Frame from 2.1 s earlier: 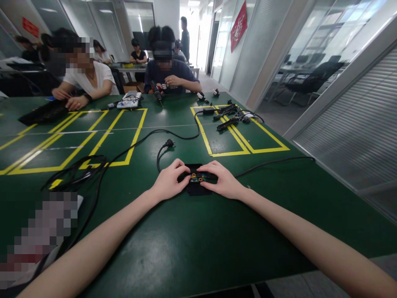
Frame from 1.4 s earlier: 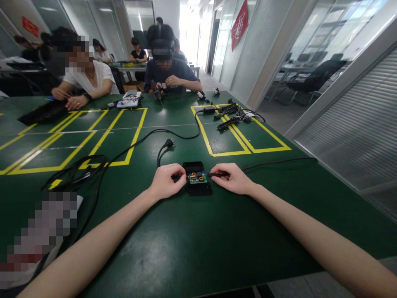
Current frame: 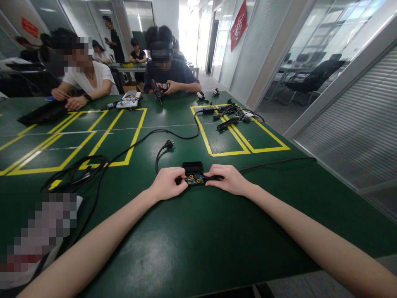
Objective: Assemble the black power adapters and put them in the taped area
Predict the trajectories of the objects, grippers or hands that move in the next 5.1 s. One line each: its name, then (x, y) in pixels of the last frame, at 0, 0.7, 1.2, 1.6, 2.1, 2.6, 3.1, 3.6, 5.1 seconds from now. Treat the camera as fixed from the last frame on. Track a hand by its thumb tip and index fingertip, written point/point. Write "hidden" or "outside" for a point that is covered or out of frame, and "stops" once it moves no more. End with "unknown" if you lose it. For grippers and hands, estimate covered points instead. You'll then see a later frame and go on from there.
black adapter top cover: (192, 167) (192, 167) (192, 167) (192, 167) (193, 167) (194, 166) (194, 166) (194, 166) (198, 180)
left hand: (181, 183)/(179, 186) (182, 181)/(181, 186) (182, 180)/(180, 184) (181, 180)/(181, 182) (181, 172)/(182, 169) (183, 172)/(184, 165) (183, 172)/(184, 167) (183, 173)/(183, 168) (192, 189)/(192, 180)
right hand: (203, 185)/(203, 181) (203, 184)/(203, 182) (205, 178)/(203, 182) (205, 178)/(201, 180) (202, 173)/(198, 170) (203, 171)/(198, 163) (203, 172)/(198, 162) (202, 171)/(198, 163) (202, 186)/(193, 178)

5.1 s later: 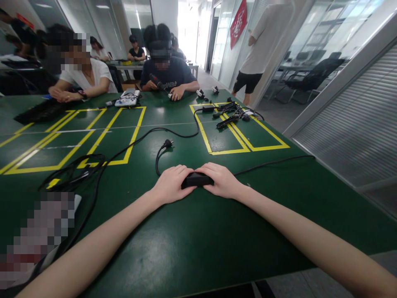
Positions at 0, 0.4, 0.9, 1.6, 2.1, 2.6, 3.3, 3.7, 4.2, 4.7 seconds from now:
black adapter bottom shell: (197, 184) (197, 183) (198, 182) (193, 180) (196, 178) (197, 180) (197, 180) (211, 161) (275, 130) hidden
black adapter top cover: (197, 178) (197, 177) (198, 177) (193, 175) (196, 173) (198, 175) (197, 174) (211, 156) (276, 126) hidden
left hand: (192, 188)/(191, 178) (192, 185)/(191, 181) (195, 186)/(192, 179) (195, 179)/(191, 175) (195, 183)/(189, 180) (195, 183)/(190, 179) (199, 183)/(193, 186) (188, 174)/(191, 164) (189, 182)/(192, 180) (189, 181)/(191, 179)
right hand: (201, 184)/(192, 176) (197, 184)/(192, 178) (197, 185)/(191, 176) (202, 181)/(192, 176) (199, 181)/(193, 172) (199, 182)/(194, 177) (199, 188)/(189, 178) (210, 166)/(203, 153) (267, 132)/(269, 123) unknown

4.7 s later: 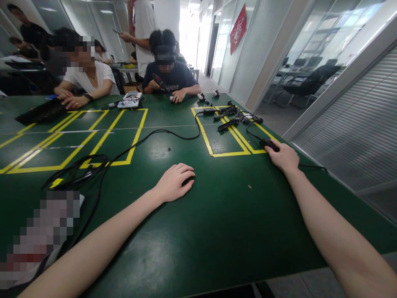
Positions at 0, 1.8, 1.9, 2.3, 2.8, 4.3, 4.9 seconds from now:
green circuit board with power cord: hidden hidden hidden (212, 171) (199, 187) (197, 183) (195, 180)
black adapter bottom shell: hidden hidden hidden (210, 179) (197, 187) stops
black adapter top cover: hidden hidden hidden (205, 168) (191, 186) (194, 171) (193, 166)
left hand: (191, 183)/(193, 181) (191, 182)/(193, 181) (191, 182)/(193, 181) (195, 187)/(195, 177) (200, 200)/(189, 189) (193, 186)/(189, 181) (189, 182)/(190, 178)

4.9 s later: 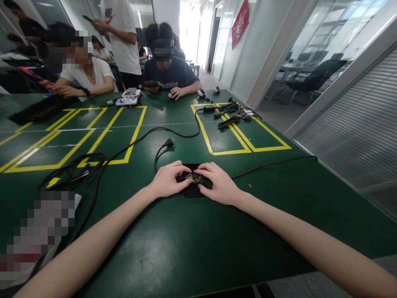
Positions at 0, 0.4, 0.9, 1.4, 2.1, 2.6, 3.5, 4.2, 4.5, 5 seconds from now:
left hand: (188, 181)/(189, 177) (182, 179)/(185, 175) (181, 177)/(183, 175) (180, 175)/(180, 172) (180, 166)/(171, 182) (183, 170)/(171, 183) (183, 171)/(175, 184) (182, 170)/(181, 162) (182, 171)/(182, 166) (183, 170)/(184, 169)
right hand: (199, 187)/(191, 177) (199, 183)/(193, 172) (200, 190)/(193, 172) (207, 174)/(206, 176) (208, 183)/(206, 184) (207, 182)/(202, 181) (202, 188)/(200, 183) (200, 177)/(195, 166) (201, 175)/(194, 173) (201, 174)/(196, 168)

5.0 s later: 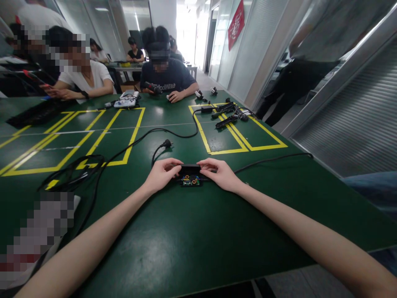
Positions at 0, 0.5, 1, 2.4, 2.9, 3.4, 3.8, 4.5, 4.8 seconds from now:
black adapter bottom shell: (191, 185) (191, 185) (191, 185) (191, 184) (195, 185) (195, 184) (197, 186) (196, 185) (199, 181)
black adapter top cover: (190, 170) (190, 169) (191, 170) (191, 179) (195, 179) (195, 179) (197, 180) (196, 180) (199, 176)
left hand: (180, 170)/(182, 169) (179, 169)/(182, 169) (179, 169)/(182, 170) (192, 192)/(186, 179) (195, 191)/(189, 176) (193, 186)/(189, 180) (194, 189)/(187, 182) (194, 188)/(189, 179) (190, 184)/(195, 172)
right hand: (198, 174)/(194, 168) (199, 174)/(195, 168) (199, 171)/(195, 168) (200, 177)/(195, 176) (196, 186)/(188, 177) (196, 185)/(189, 178) (195, 188)/(191, 180) (196, 189)/(191, 179) (197, 184)/(194, 180)

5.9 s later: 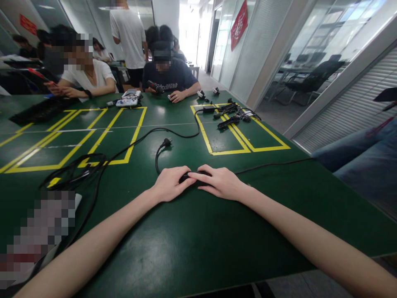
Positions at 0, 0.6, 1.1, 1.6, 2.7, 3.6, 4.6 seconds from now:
green circuit board with power cord: hidden hidden hidden (265, 144) (266, 145) (201, 184) (200, 182)
black adapter bottom shell: (195, 180) (235, 158) (259, 144) (260, 146) (257, 147) (201, 197) (201, 197)
black adapter top cover: (195, 175) (234, 154) (259, 141) (255, 141) (253, 143) (188, 186) (191, 171)
left hand: (193, 179)/(187, 181) (190, 182)/(193, 180) (190, 182)/(193, 179) (190, 182)/(193, 180) (190, 182)/(193, 180) (197, 196)/(191, 186) (187, 178)/(189, 174)

